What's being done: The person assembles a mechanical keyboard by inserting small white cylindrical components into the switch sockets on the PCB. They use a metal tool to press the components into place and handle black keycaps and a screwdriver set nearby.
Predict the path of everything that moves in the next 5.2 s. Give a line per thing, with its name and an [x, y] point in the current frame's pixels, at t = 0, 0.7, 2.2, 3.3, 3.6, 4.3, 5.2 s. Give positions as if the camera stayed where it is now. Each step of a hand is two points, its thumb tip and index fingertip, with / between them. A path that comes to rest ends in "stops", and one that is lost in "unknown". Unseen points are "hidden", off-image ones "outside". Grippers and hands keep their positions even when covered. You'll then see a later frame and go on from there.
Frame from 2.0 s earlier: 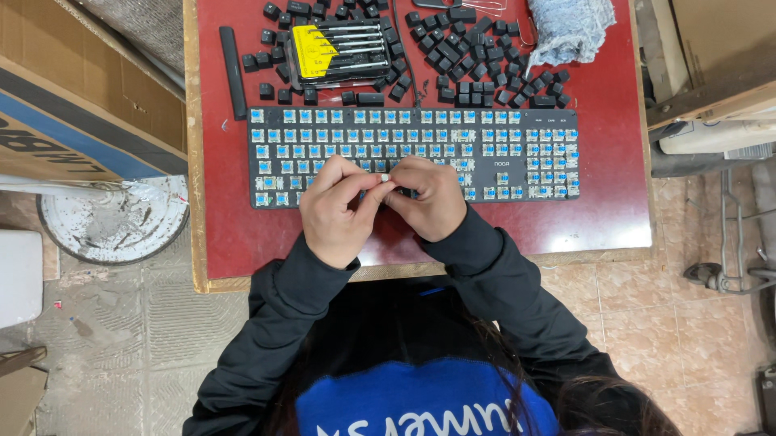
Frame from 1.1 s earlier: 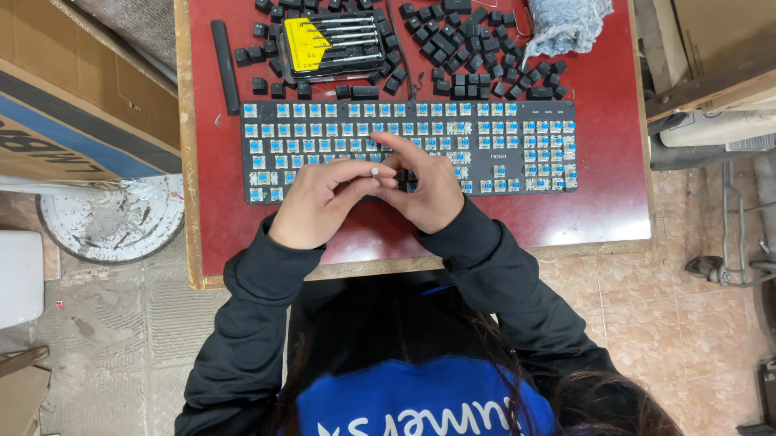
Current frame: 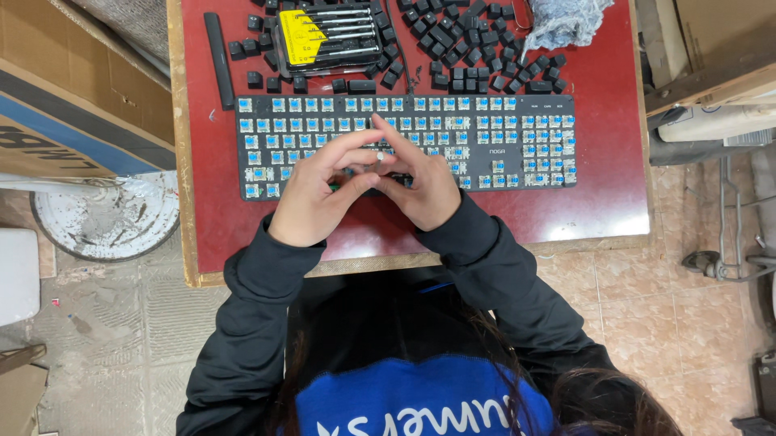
small silver precision screwdriver: [380, 159] [372, 163] [460, 147] [469, 165] [418, 165] [343, 158] [338, 157]
left hand: [381, 174]/[381, 132] [390, 178]/[378, 144] [370, 178]/[373, 151] [382, 35]/[393, 30] [322, 85]/[318, 74] [322, 165]/[323, 154] [340, 164]/[342, 163]
right hand: [371, 184]/[376, 118] [373, 181]/[397, 102] [439, 162]/[488, 111] [452, 175]/[482, 138] [405, 174]/[409, 166] [339, 173]/[335, 172] [336, 175]/[329, 175]

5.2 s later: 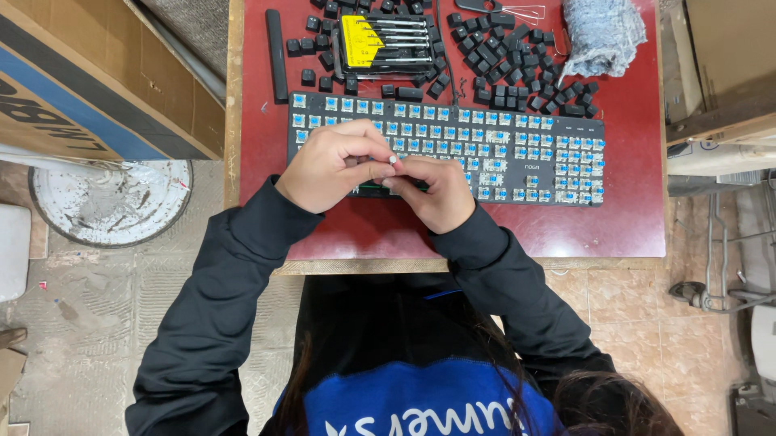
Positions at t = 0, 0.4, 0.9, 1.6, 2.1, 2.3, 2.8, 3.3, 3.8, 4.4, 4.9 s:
left hand: [396, 168]/[398, 167] [400, 172]/[397, 170] [396, 170]/[390, 172] [398, 174]/[386, 174] [404, 174]/[403, 175] [400, 174]/[398, 172] [406, 174]/[397, 173] [401, 169]/[384, 170] [399, 177]/[403, 173] [397, 172]/[380, 171] [397, 179]/[393, 180]
right hand: [386, 178]/[380, 178] [378, 183]/[381, 181] [376, 186]/[385, 184] [375, 177]/[399, 191] [374, 188]/[393, 191] [374, 188]/[383, 190] [377, 177]/[391, 185] [377, 182]/[380, 188] [375, 189]/[389, 194] [381, 180]/[373, 145] [385, 187]/[377, 129]

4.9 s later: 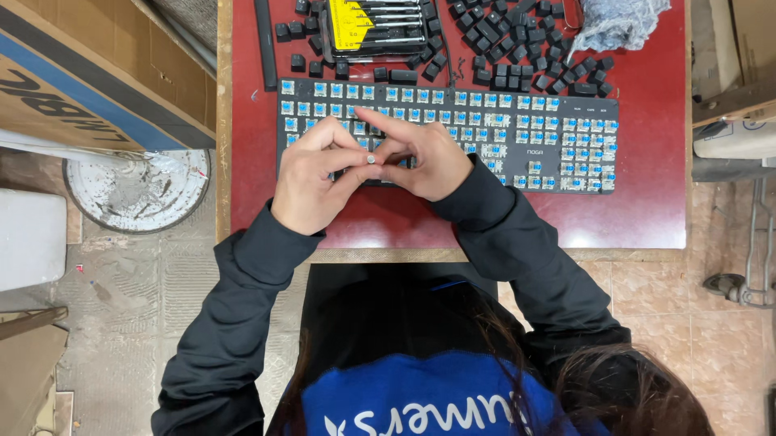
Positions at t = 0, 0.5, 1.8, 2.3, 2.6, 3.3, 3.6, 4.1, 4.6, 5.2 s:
small silver precision screwdriver: [371, 159] [374, 157] [372, 146] [373, 144] [378, 146] [522, 149] [529, 152] [528, 154] [479, 149] [317, 132]
left hand: [380, 165]/[376, 165] [387, 157]/[368, 155] [388, 160]/[381, 150] [378, 176]/[369, 155] [364, 187]/[360, 171] [377, 150]/[381, 144] [454, 68]/[448, 63] [438, 37]/[458, 41] [356, 48]/[357, 52] [278, 119]/[265, 102]
right hand: [372, 173]/[359, 113] [368, 169]/[362, 113] [367, 169]/[364, 101] [370, 166]/[369, 98] [373, 164]/[371, 98] [496, 152]/[536, 106] [502, 150]/[544, 110] [504, 155]/[541, 119] [466, 148]/[467, 143] [315, 141]/[309, 136]

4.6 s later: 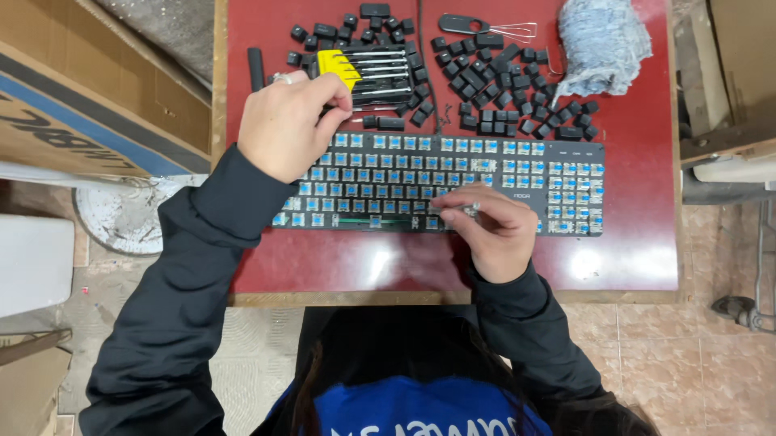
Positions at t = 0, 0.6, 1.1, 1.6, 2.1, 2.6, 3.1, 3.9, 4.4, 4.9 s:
small silver precision screwdriver: [458, 208] [301, 192] [284, 197] [281, 198] [277, 202] [280, 204] [273, 220] [269, 214] [264, 214] [265, 208]
left hand: [342, 107]/[342, 112] [267, 174]/[253, 159] [278, 207]/[272, 186] [280, 211]/[274, 194] [279, 209]/[277, 197] [291, 212]/[283, 207] [282, 220]/[274, 222] [273, 210]/[258, 212] [278, 214]/[270, 210] [284, 206]/[260, 205]
right hand: [445, 207]/[446, 202] [299, 200]/[293, 197] [281, 205]/[273, 202] [284, 205]/[276, 204] [277, 207]/[278, 215] [271, 220]/[277, 219] [268, 220]/[280, 223] [271, 216]/[280, 220] [265, 223]/[269, 221] [271, 219]/[252, 188]

